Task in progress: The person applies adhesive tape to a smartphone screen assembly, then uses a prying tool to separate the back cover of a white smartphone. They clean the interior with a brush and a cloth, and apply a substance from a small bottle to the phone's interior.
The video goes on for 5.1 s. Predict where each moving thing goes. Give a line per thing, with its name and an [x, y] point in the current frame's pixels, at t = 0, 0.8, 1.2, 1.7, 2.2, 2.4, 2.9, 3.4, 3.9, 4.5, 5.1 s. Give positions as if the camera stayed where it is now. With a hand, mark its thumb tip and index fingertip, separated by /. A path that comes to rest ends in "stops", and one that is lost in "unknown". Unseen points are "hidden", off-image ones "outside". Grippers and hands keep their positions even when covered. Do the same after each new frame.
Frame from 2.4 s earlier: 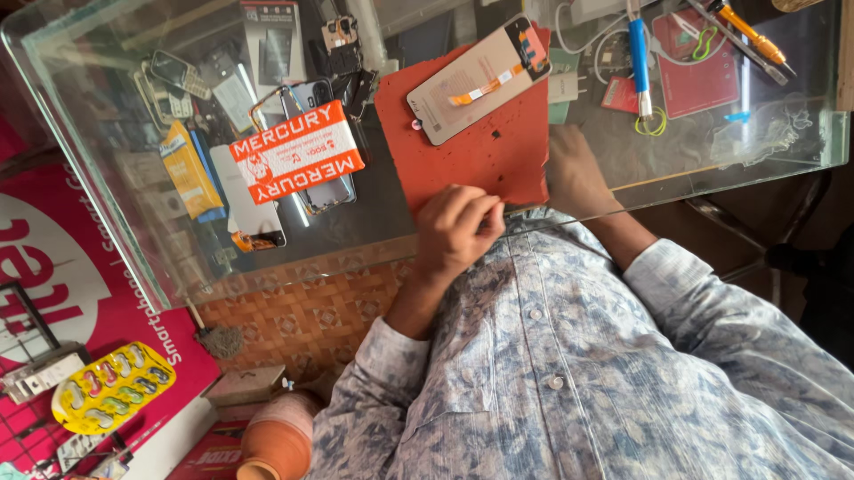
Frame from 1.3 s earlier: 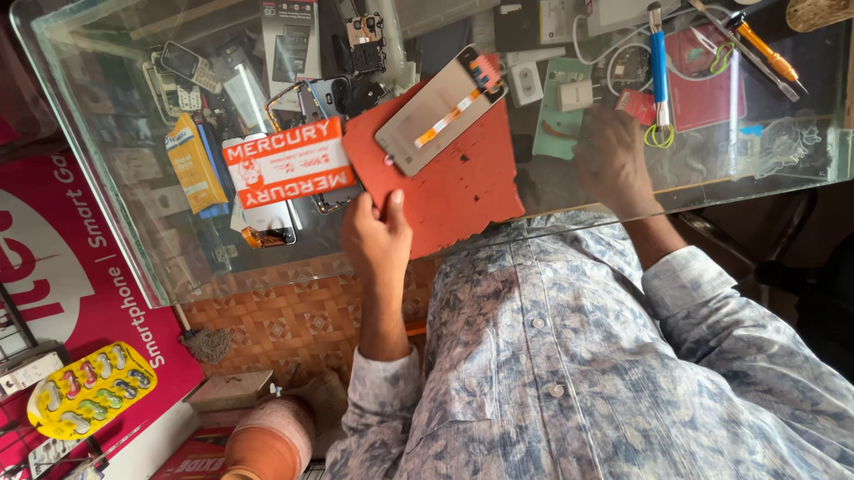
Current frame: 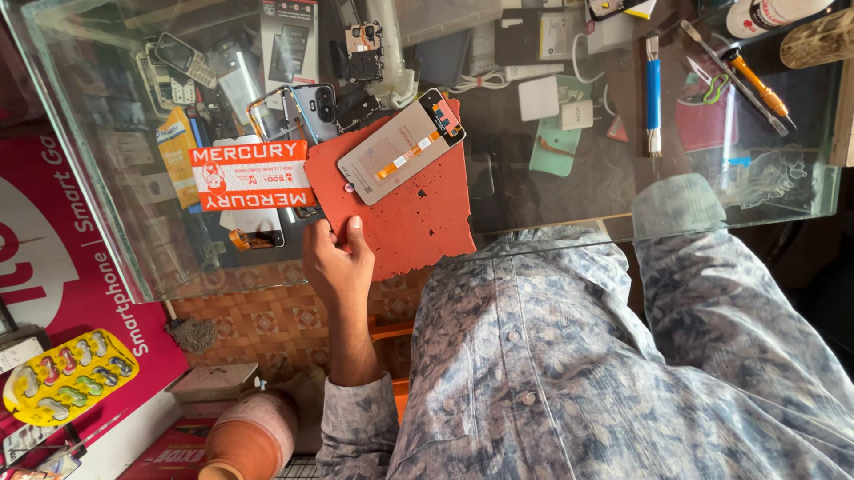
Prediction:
white tape roll: hidden hidden hidden hidden hidden hidden [649, 258] [508, 276] [502, 278] [504, 267] [507, 250]
left hand: [359, 220]/[341, 238] [362, 218]/[342, 232] [368, 215]/[346, 223] [367, 213]/[333, 212] [609, 293]/[596, 203] [663, 355]/[696, 301] [585, 290]/[599, 223] [499, 279]/[500, 249] [523, 320]/[492, 262] [522, 322]/[508, 264] [526, 300]/[512, 241]
right hand: [611, 56]/[637, 36] [623, 43]/[631, 35] [606, 63]/[605, 42] [624, 57]/[632, 45] [651, 212]/[659, 202] [720, 262]/[729, 259] [664, 274]/[653, 269] [528, 298]/[518, 284] [521, 291]/[511, 254] [534, 278]/[522, 249] [537, 260]/[529, 235]

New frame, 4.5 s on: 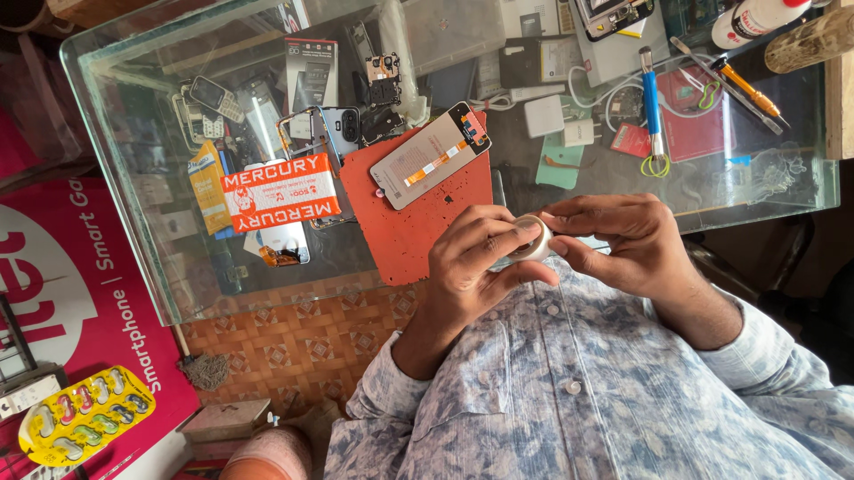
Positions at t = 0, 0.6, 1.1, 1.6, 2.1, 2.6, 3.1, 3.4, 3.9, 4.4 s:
white tape roll: [531, 237] [534, 221] [535, 221] [542, 220] [555, 221] [539, 217] [566, 231] [556, 227] [551, 225] [547, 228]
left hand: [552, 285]/[538, 228] [554, 264]/[541, 207] [554, 272]/[542, 207] [563, 267]/[554, 207] [548, 242]/[560, 199] [515, 221]/[540, 198] [549, 248]/[570, 216] [554, 243]/[571, 224] [545, 236]/[574, 211] [542, 238]/[574, 210]
right hand: [558, 249]/[546, 223] [561, 232]/[553, 208] [566, 239]/[569, 218] [568, 229]/[574, 208] [577, 219]/[600, 203] [600, 206]/[581, 185] [592, 221]/[593, 226] [602, 213]/[617, 220] [597, 207]/[614, 217] [607, 202]/[630, 224]

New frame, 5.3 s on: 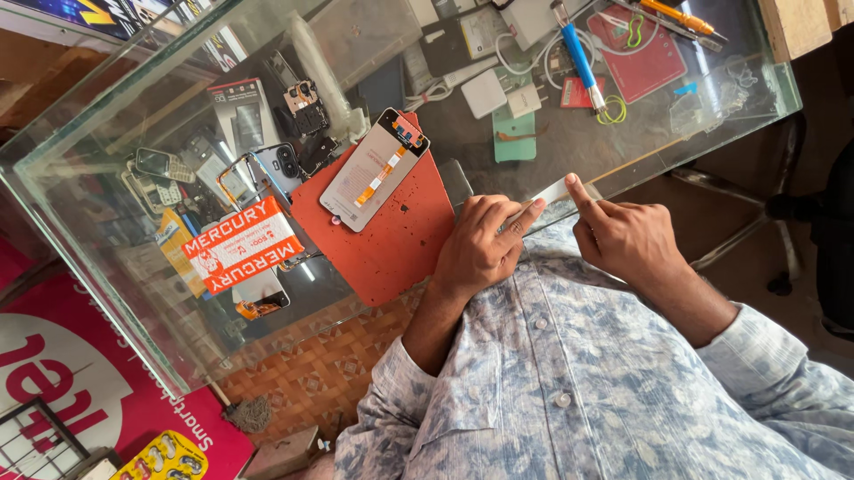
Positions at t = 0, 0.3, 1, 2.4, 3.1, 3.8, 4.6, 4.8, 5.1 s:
small thin metal blade: [614, 20] [614, 20] [614, 20] [614, 20] [614, 20] [597, 97] [577, 186] [543, 204] [535, 204]
left hand: [518, 229]/[543, 198] [519, 229]/[541, 200] [511, 228]/[529, 195] stops
right hand: [584, 218]/[572, 174] [580, 217]/[570, 172] [556, 230]/[536, 192] [560, 224]/[539, 191] [652, 58]/[639, 30] [603, 32]/[623, 40] [586, 163]/[586, 138] [555, 217]/[555, 205] [542, 216]/[550, 210]

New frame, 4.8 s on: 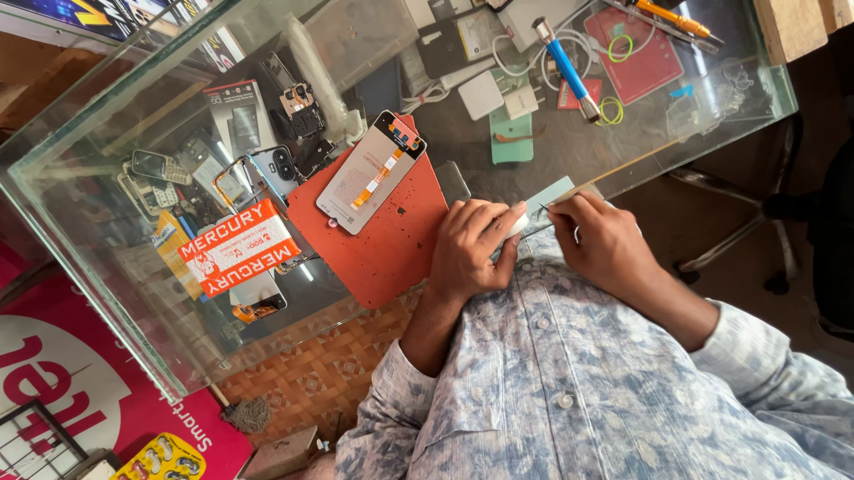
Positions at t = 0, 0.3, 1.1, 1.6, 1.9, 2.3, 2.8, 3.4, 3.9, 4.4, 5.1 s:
phone screen assembly: [371, 173] [371, 173] [371, 173] [371, 173] [371, 173] [371, 173] [371, 173] [381, 181] [386, 182] [394, 186] [483, 265]
white tape roll: [514, 223] [513, 224] [512, 223] [512, 222] [504, 225] [474, 223] [489, 210] [580, 113] stops
strip of white tape: [551, 192] [551, 192] [551, 192] [551, 192] [551, 192] [551, 192] [551, 192] [551, 192] [551, 192] [566, 218] [455, 214]
small thin metal blade: [544, 208] [536, 208] [529, 209] [571, 177] [612, 146] [678, 94] stops
left hand: [514, 231]/[522, 200] [513, 233]/[524, 202] [512, 232]/[523, 201] [525, 238]/[522, 204] [519, 224]/[513, 207] [491, 222]/[475, 215] [523, 212]/[489, 184] [446, 175]/[393, 127] [445, 172]/[390, 119] [441, 168]/[412, 138] [497, 196]/[519, 180]
right hand: [555, 220]/[555, 209] [542, 220]/[551, 214] [538, 223]/[542, 213] [557, 232]/[567, 231] [663, 108]/[668, 110] [624, 111]/[628, 87] [532, 226]/[518, 180] [597, 186]/[594, 170] [592, 205]/[597, 178] [596, 210]/[605, 195] [533, 175]/[540, 162]

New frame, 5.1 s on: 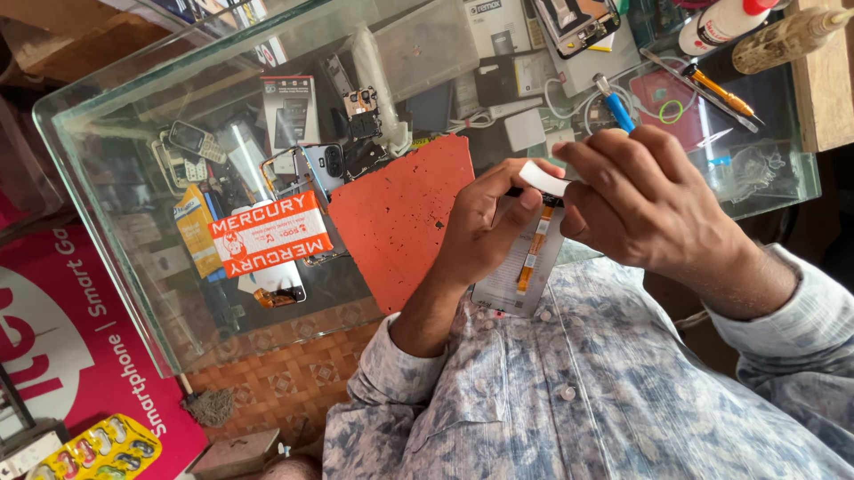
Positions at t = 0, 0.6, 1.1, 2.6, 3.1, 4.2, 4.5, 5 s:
phone screen assembly: [523, 251] [530, 245] [547, 256] stops
strip of white tape: [543, 179] [531, 187] [559, 202] [546, 174] [551, 176] [563, 180] stops
left hand: [534, 198]/[552, 190] [525, 187]/[536, 191] [555, 214]/[552, 211] [531, 186]/[537, 179] [531, 185]/[540, 181] stops
right hand: [568, 185]/[577, 174] [596, 204]/[606, 185] [580, 187]/[586, 185] [593, 186]/[592, 181] [593, 192]/[588, 183] [595, 197]/[592, 190] [600, 199]/[595, 190] [600, 201]/[589, 179]

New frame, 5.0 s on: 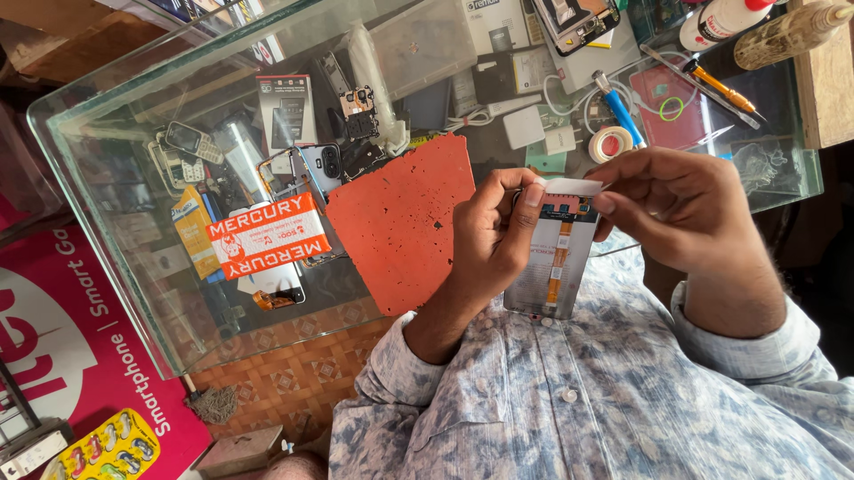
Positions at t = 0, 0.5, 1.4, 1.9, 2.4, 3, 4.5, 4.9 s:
strip of white tape: [572, 187] [564, 188] [557, 201] [556, 211] [559, 214] hidden hidden hidden
left hand: [537, 190]/[542, 187] [526, 191]/[534, 175] [537, 202]/[542, 189] [545, 219]/[548, 202] [538, 224]/[540, 214] [563, 210]/[565, 211] [531, 239]/[536, 222] [530, 246]/[535, 227]
right hand: [604, 203]/[592, 181] [596, 203]/[593, 193] [582, 214]/[574, 197] [589, 219]/[578, 208] [590, 221]/[584, 217] [595, 227]/[580, 223] [550, 237]/[564, 220] [591, 213]/[569, 227]

